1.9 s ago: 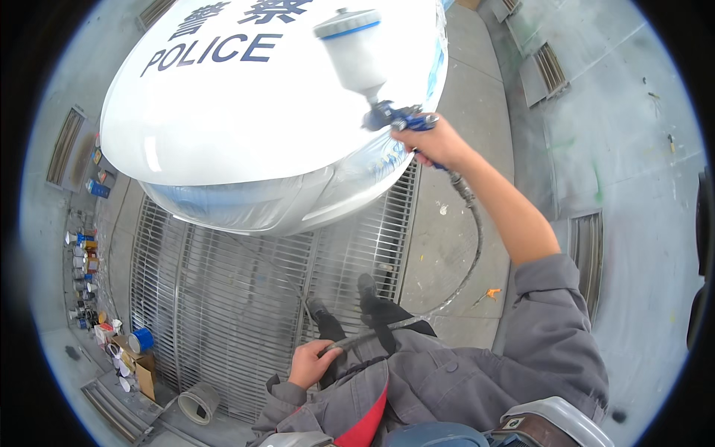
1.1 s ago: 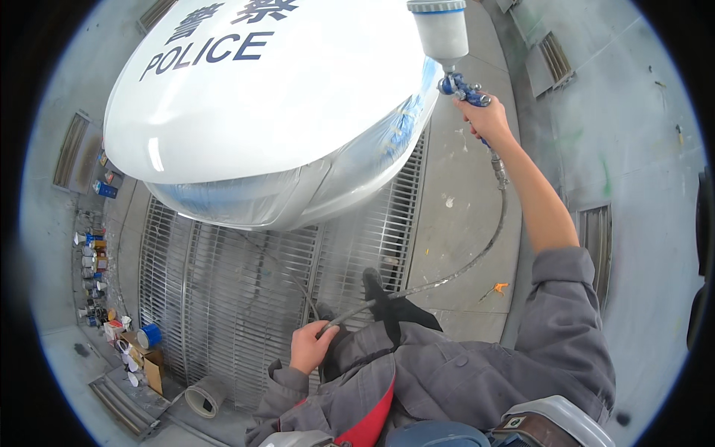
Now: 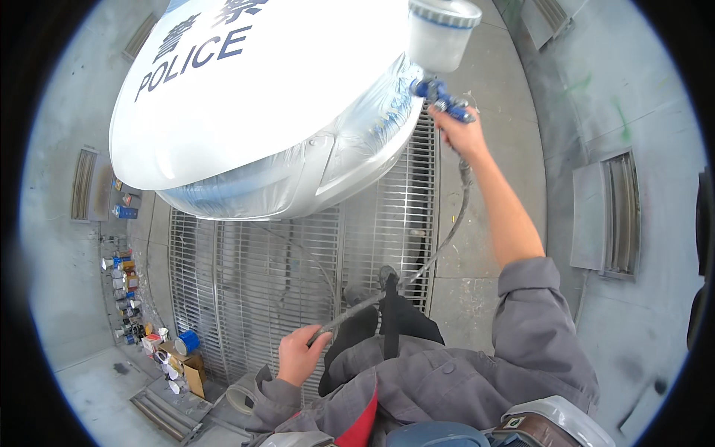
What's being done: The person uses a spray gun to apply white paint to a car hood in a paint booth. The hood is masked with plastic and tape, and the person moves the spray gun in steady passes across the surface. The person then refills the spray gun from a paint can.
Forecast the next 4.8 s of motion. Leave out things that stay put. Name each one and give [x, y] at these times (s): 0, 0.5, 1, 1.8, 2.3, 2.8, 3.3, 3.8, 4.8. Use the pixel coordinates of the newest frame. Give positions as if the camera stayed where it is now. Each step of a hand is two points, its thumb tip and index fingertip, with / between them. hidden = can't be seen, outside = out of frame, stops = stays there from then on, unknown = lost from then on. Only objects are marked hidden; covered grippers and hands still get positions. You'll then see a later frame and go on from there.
blue spray gun with white cup: [431, 83] [435, 96] [278, 194] [281, 223] [314, 184] [289, 181] [186, 127] [231, 67] [148, 121]
gray air hose: [433, 259] [398, 248] [278, 323] [230, 305] [247, 279] [241, 312] [194, 331] [204, 323] [161, 327]
round spray gun cup lid: [446, 8] [474, 39] [293, 123] [355, 224] [398, 203] [329, 100] hidden hidden [120, 61]
left hand: [329, 336]/[320, 329] [307, 322]/[298, 316] [226, 355]/[221, 348] [180, 331]/[177, 327] [186, 314]/[184, 311] [176, 310]/[178, 304] [169, 310]/[171, 308] [174, 315]/[176, 315] [155, 314]/[155, 313]
right hand: [430, 111]/[437, 121] [427, 119]/[430, 127] [271, 220]/[275, 209] [266, 236]/[267, 235] [297, 198]/[300, 197] [281, 212]/[284, 217] [189, 163]/[204, 172] [234, 97]/[249, 109] [150, 141]/[162, 149]

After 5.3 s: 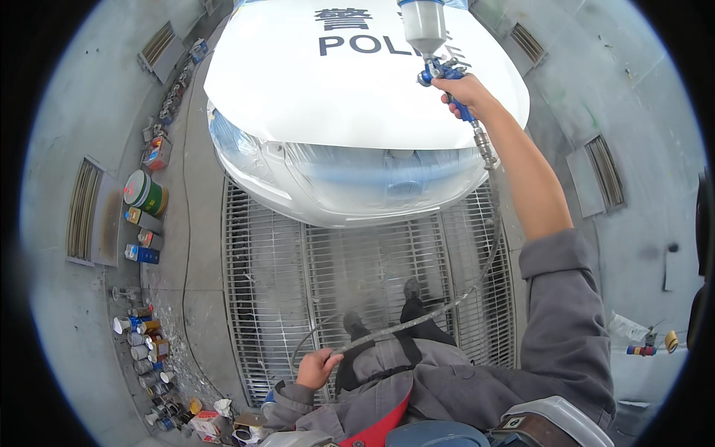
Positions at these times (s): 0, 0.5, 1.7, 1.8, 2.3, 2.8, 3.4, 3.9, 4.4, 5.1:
blue spray gun with white cup: [431, 63] [349, 57] [549, 106] [556, 104] [527, 121] [443, 104] [287, 95] [379, 124] [514, 140] [533, 152]
gray air hose: [467, 293] [422, 288] [547, 264] [549, 259] [523, 286] [439, 325] [361, 313] [409, 322] [491, 309] [488, 293]
round spray gun cup lid: hidden hidden [555, 56] [562, 58] [530, 67] [446, 32] [415, 39] [388, 47] [531, 83] [553, 109]
left hand: [342, 357]/[330, 361] [338, 361]/[328, 364] [431, 325]/[422, 329] [431, 323]/[421, 328] [404, 332]/[391, 338] [323, 364]/[311, 365] [286, 370]/[277, 373] [315, 362]/[302, 367] [383, 342]/[367, 347] [383, 331]/[369, 337]
right hand: [431, 81]/[436, 89] [352, 77]/[356, 87] [548, 120]/[550, 130] [554, 120]/[556, 132] [526, 139]/[529, 150] [440, 127]/[447, 140] [286, 120]/[299, 134] [378, 152]/[385, 162] [509, 161]/[511, 168] [529, 169]/[530, 176]

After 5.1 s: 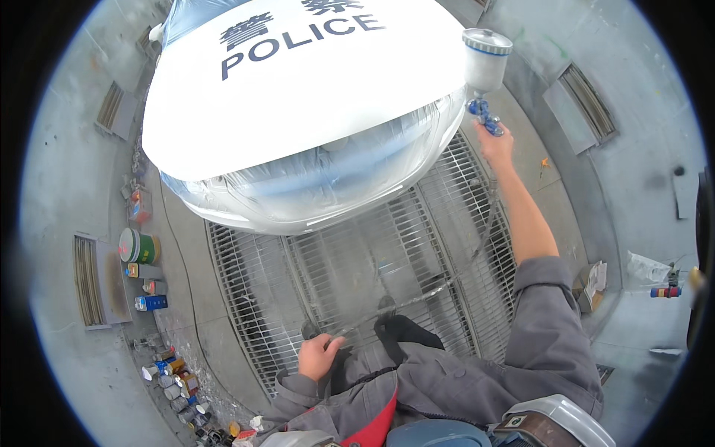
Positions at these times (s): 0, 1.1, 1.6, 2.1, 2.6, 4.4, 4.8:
blue spray gun with white cup: [478, 98] [176, 191] [247, 219] [385, 167] [472, 126] hidden outside
gray air hose: [449, 282] [244, 338] [266, 326] [355, 292] [428, 245] [366, 444] outside
round spray gun cup lid: [487, 40] [151, 135] [260, 169] [436, 138] [515, 103] hidden hidden
left hand: [343, 338]/[333, 345] [236, 382]/[233, 386] [254, 375]/[249, 383] [313, 351]/[302, 359] [372, 319]/[358, 328] [361, 423]/[363, 421] outside
right hand: [478, 120]/[483, 128] [182, 217]/[192, 209] [243, 235]/[247, 230] [377, 190]/[380, 189] [463, 142]/[465, 147] unknown

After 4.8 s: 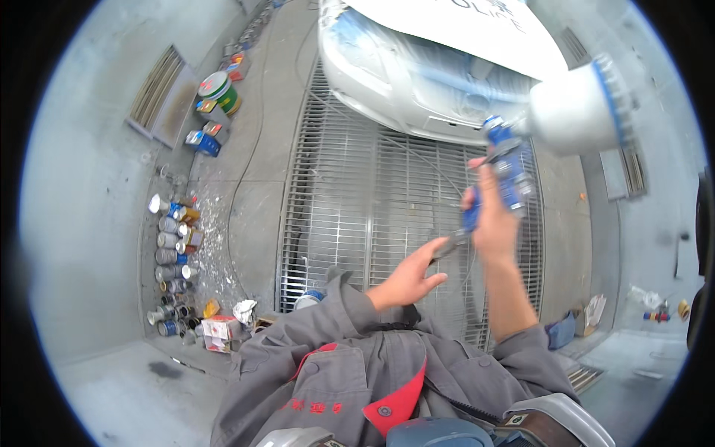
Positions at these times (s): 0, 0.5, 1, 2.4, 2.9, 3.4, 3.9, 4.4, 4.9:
blue spray gun with white cup: [516, 136] [201, 191] [186, 214] [195, 173] [195, 178] [198, 182] [192, 222] [187, 236] [180, 238]
gray air hose: [445, 250] hidden hidden [225, 204] [218, 207] [214, 206] hidden hidden hidden
round spray gun cup lid: [614, 103] [186, 125] [184, 224] hidden [173, 155] [182, 155] [178, 223] [165, 225] [159, 239]
plastic cup with white paper filter: hidden hidden [93, 241] [192, 269] [166, 262] [152, 253] stops
left hand: [439, 267]/[439, 240] [292, 238]/[297, 225] [125, 227]/[114, 212] [197, 263]/[194, 272] [170, 257]/[166, 264] [157, 250]/[153, 258] [149, 225]/[142, 223] [173, 228]/[166, 218] [153, 229]/[153, 239]
right hand: [483, 167]/[479, 158] [206, 210]/[210, 191] [190, 207]/[175, 203] [200, 181]/[201, 176] [201, 188]/[202, 182] [203, 192]/[203, 189] [200, 221]/[196, 219] [194, 231]/[186, 233] [191, 235]/[184, 233]

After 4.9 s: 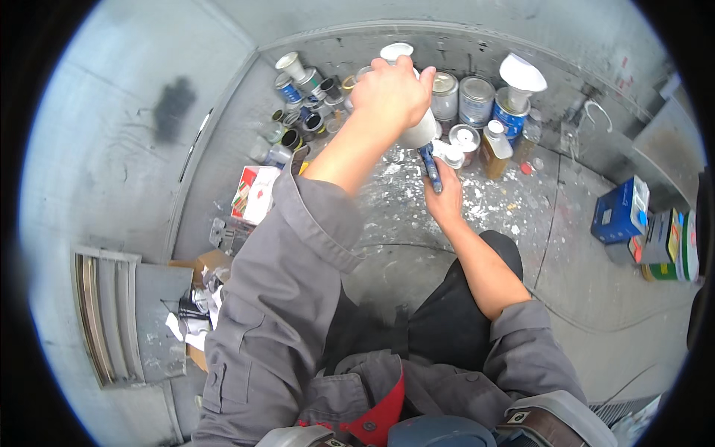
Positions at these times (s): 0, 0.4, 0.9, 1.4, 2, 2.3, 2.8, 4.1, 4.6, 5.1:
blue spray gun with white cup: [423, 145] [378, 168] [275, 195] [211, 236] [211, 280] [208, 285] [191, 292] [382, 129] [581, 166] [470, 277]
gray air hose: hidden hidden [346, 252] [337, 249] [343, 264] [348, 268] [341, 274] hidden [510, 267] hidden
round spray gun cup lid: [397, 89] [261, 190] [241, 331] [241, 376] [249, 388] [249, 387] [247, 384] [268, 252] [366, 225] hidden
left hand: [426, 68]/[398, 67] [221, 179]/[246, 164] [216, 341]/[223, 314] [223, 392]/[223, 364] [235, 405]/[230, 380] [237, 406]/[230, 381] [233, 402]/[229, 377] [234, 241]/[262, 221] [360, 207]/[355, 209] [447, 157]/[463, 158]
right hand: [427, 179]/[434, 157] [381, 195]/[380, 173] [288, 214]/[281, 198] [237, 243]/[222, 228] [238, 275]/[218, 275] [232, 278]/[214, 281] [208, 287]/[198, 289] [389, 162]/[394, 144] [558, 185]/[555, 181] [473, 275]/[486, 254]

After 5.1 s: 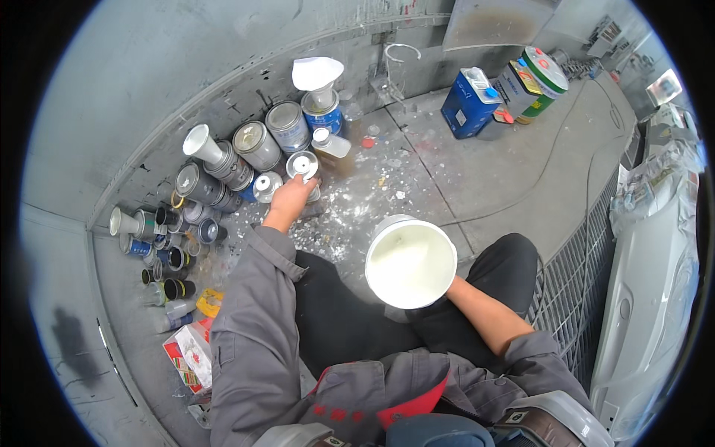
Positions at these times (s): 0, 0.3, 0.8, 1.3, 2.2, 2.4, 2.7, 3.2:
blue spray gun with white cup: [411, 266] [403, 235] [411, 210] [414, 217] [378, 203] [372, 205] stops
yellow rectangular can with white top: [307, 193] [307, 193] [307, 193] [307, 193] [289, 196] [283, 193] [256, 182] [257, 179]
small white screw cap: [306, 182] [311, 186] [311, 189] [289, 196] hidden hidden hidden hidden
left hand: [304, 192]/[317, 181] [315, 190]/[300, 192] [308, 202]/[303, 183] [305, 204]/[290, 191] [275, 198]/[293, 164] [283, 198]/[291, 176] [288, 195]/[291, 177] [293, 188]/[293, 175]
right hand: [412, 262]/[406, 240] [408, 255]/[403, 235] [405, 234]/[403, 215] [409, 241]/[407, 222] [394, 230]/[394, 203] [392, 234]/[391, 207] stops

